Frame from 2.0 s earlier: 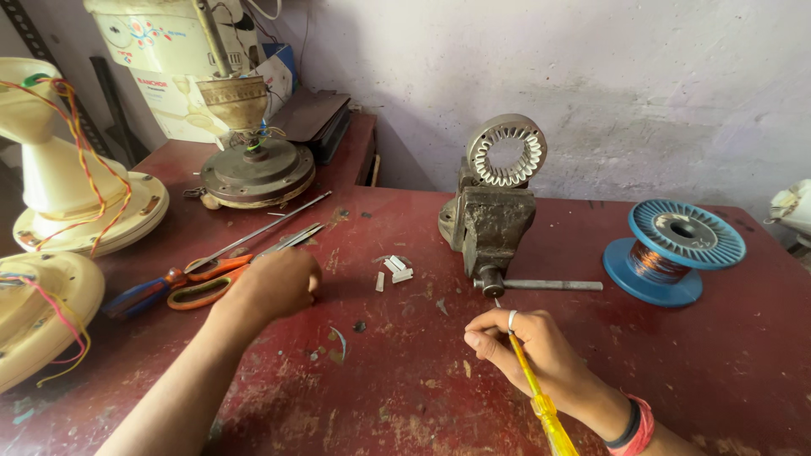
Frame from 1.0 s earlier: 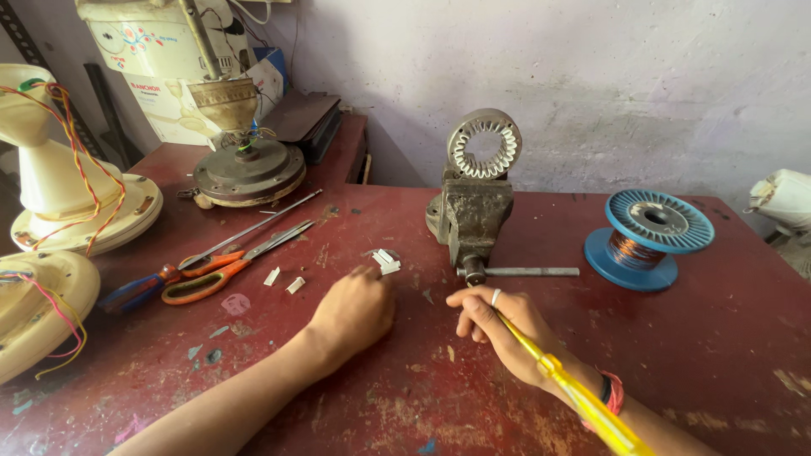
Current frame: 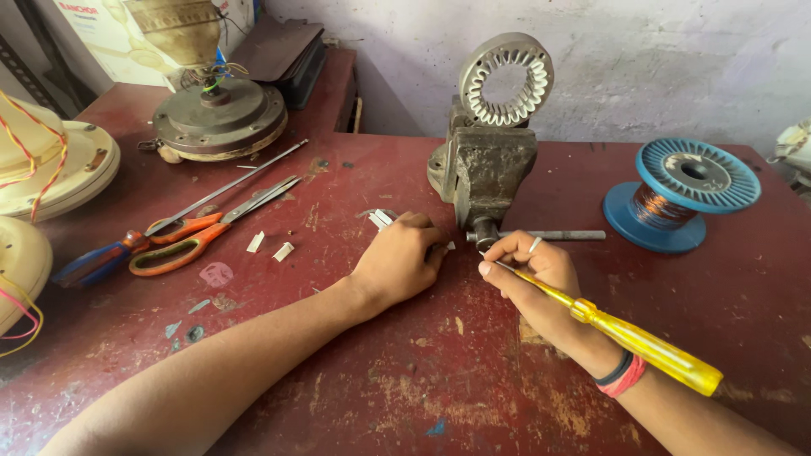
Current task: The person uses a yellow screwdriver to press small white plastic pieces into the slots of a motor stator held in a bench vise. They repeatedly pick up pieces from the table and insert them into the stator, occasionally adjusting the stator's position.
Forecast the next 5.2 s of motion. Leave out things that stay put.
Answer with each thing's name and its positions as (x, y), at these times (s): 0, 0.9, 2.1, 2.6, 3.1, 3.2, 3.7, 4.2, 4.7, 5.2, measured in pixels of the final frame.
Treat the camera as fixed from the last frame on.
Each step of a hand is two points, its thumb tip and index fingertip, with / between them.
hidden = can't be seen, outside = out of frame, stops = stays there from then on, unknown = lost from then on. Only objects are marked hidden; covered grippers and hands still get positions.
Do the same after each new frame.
yellow screwdriver: (584, 310) (592, 299) (519, 348) (557, 335) (500, 358) (500, 358) (490, 356) (497, 359) (495, 366) (503, 368)
small white plastic piece: (450, 246) (463, 274) (471, 268) (465, 278) (470, 282) (470, 283) (467, 279) (475, 279) (463, 286) (470, 287)
left hand: (442, 252)/(446, 245) (443, 279)/(462, 270) (461, 281)/(462, 270) (453, 285)/(457, 272) (456, 289)/(463, 278) (458, 289)/(464, 279) (464, 292)/(464, 277) (466, 287)/(461, 284) (465, 278)/(462, 294) (465, 288)/(463, 282)
right hand: (484, 266)/(489, 264) (496, 267)/(487, 260) (481, 286)/(488, 279) (480, 288)/(482, 273) (478, 293)/(480, 279) (477, 295)/(480, 280) (480, 297)/(478, 274) (478, 291)/(483, 277) (471, 294)/(475, 285) (476, 296)/(478, 284)

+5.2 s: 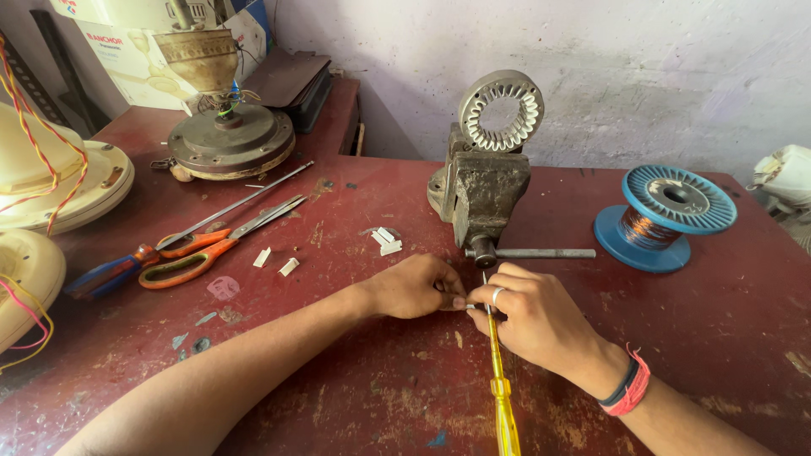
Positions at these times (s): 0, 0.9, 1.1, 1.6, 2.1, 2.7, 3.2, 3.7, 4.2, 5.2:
yellow screwdriver: (501, 386) (493, 360) (503, 352) (522, 336) (563, 323) (553, 346) (543, 337) (529, 344) (516, 344) (513, 373)
small white plastic piece: (468, 305) (468, 289) (468, 289) (473, 280) (471, 284) (474, 282) (477, 287) (473, 291) (471, 304) (454, 310)
left hand: (463, 306)/(461, 301) (459, 297)/(458, 289) (460, 298)/(462, 291) (475, 307)/(469, 289) (465, 300)/(461, 287) (473, 299)/(471, 291) (475, 298)/(472, 287) (471, 299)/(468, 292) (464, 310)/(460, 300) (440, 303)/(455, 298)
right hand: (474, 314)/(475, 303) (465, 307)/(472, 286) (465, 306)/(468, 288) (475, 293)/(472, 292) (490, 277)/(466, 279) (479, 288)/(476, 282) (482, 295)/(481, 296) (481, 295)/(476, 291) (474, 308)/(473, 304) (482, 322)/(466, 318)

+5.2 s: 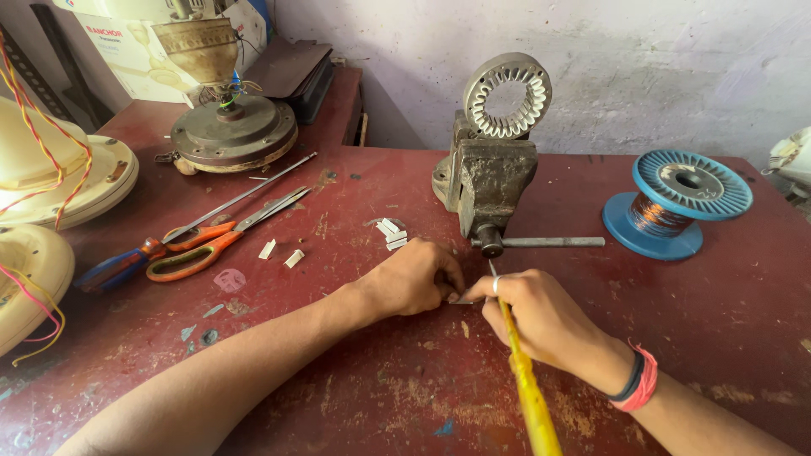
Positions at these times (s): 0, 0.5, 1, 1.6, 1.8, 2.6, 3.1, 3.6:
yellow screwdriver: (520, 362) (608, 302) (590, 297) (536, 230) (533, 228) (516, 231) (510, 223) (518, 224)
left hand: (446, 293)/(461, 288) (440, 295)/(469, 302) (433, 320)/(451, 308) (436, 303)/(468, 308) (438, 306)/(469, 310) (439, 312)/(441, 306) (442, 312)/(463, 307) (444, 310)/(466, 305)
right hand: (488, 312)/(472, 307) (510, 278)/(486, 276) (487, 297)/(480, 287) (482, 291)/(488, 292) (486, 291)/(488, 293) (495, 293)/(489, 292) stops

